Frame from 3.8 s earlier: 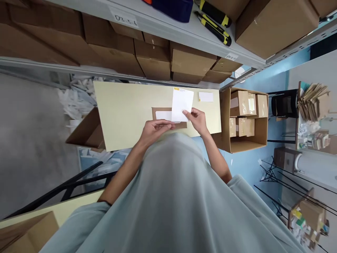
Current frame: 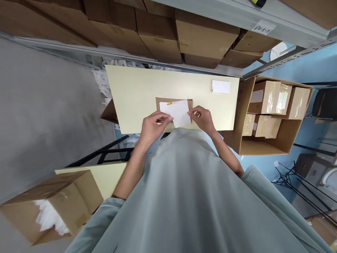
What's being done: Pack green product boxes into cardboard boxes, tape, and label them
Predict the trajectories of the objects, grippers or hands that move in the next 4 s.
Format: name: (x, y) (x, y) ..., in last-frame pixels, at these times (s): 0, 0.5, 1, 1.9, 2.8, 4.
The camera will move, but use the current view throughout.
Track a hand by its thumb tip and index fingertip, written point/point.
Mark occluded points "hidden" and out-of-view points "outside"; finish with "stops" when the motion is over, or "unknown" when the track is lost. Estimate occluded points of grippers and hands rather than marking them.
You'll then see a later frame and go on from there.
white shipping label: (180, 113) (197, 98) (166, 130) (173, 121) (172, 123) (167, 124)
left hand: (173, 118)/(172, 120) (173, 122)/(171, 122) (174, 129)/(170, 128) (169, 122)/(166, 122) (159, 129)/(157, 127) (159, 120)/(159, 120)
right hand: (186, 112)/(189, 116) (200, 109)/(198, 110) (175, 135)/(174, 135) (181, 127)/(182, 126) (188, 119)/(188, 122) (176, 132)/(176, 135)

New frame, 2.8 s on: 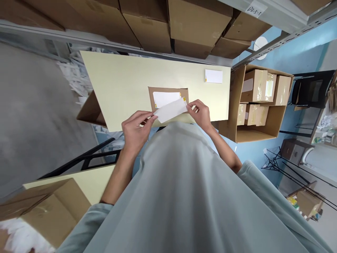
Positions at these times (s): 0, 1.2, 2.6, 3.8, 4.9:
white shipping label: (171, 110) (165, 112) (168, 100) stops
left hand: (158, 117)/(155, 115) (155, 108)/(155, 109) (155, 104)/(155, 106) (166, 105)/(165, 93) (167, 113)/(164, 100)
right hand: (186, 105)/(187, 110) (176, 117)/(177, 121) (181, 101)/(181, 105) (176, 103)/(174, 92) (181, 105)/(179, 94)

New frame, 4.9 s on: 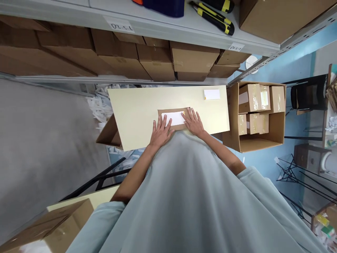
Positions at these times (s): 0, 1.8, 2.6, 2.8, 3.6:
white shipping label: (174, 119) (193, 120) (248, 136) (254, 135) (262, 133)
small taped cardboard box: (174, 119) (190, 128) (247, 139) (252, 139) (263, 138)
left hand: (174, 129)/(171, 119) (180, 127)/(176, 126) (239, 146)/(232, 137) (245, 143)/(240, 134) (261, 141)/(257, 138)
right hand: (186, 121)/(184, 112) (203, 132)/(201, 130) (255, 154)/(257, 146) (259, 151)/(260, 145) (272, 138)/(267, 137)

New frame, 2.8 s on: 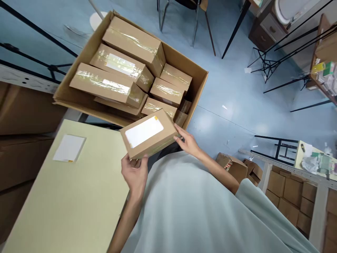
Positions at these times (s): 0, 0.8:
white shipping label: (144, 131) (174, 94)
small taped cardboard box: (150, 135) (182, 97)
left hand: (145, 154)/(133, 151) (179, 107)/(177, 106)
right hand: (172, 137)/(171, 123) (188, 86)/(189, 87)

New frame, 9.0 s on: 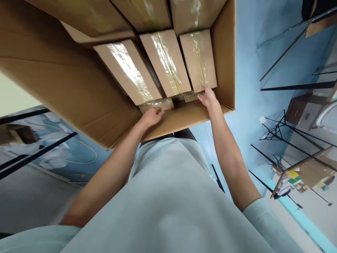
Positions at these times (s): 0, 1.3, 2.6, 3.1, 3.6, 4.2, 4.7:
right hand: (201, 82)/(200, 84) outside/(8, 146) (158, 96)/(162, 94) outside outside outside outside

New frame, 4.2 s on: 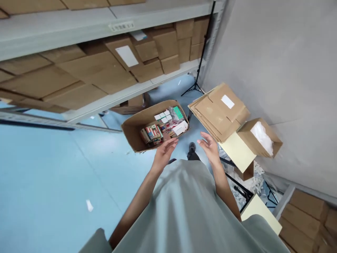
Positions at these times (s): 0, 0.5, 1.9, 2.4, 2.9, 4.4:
green product box: (178, 112) (178, 112) (178, 112) (176, 113) (172, 125) (252, 250)
left hand: (176, 144)/(177, 139) (148, 136)/(150, 136) (168, 119)/(168, 119) (171, 126)/(171, 127) unknown
right hand: (197, 140)/(199, 134) (160, 132)/(164, 121) (173, 118)/(180, 113) (173, 117)/(177, 114) (170, 127)/(172, 123) outside

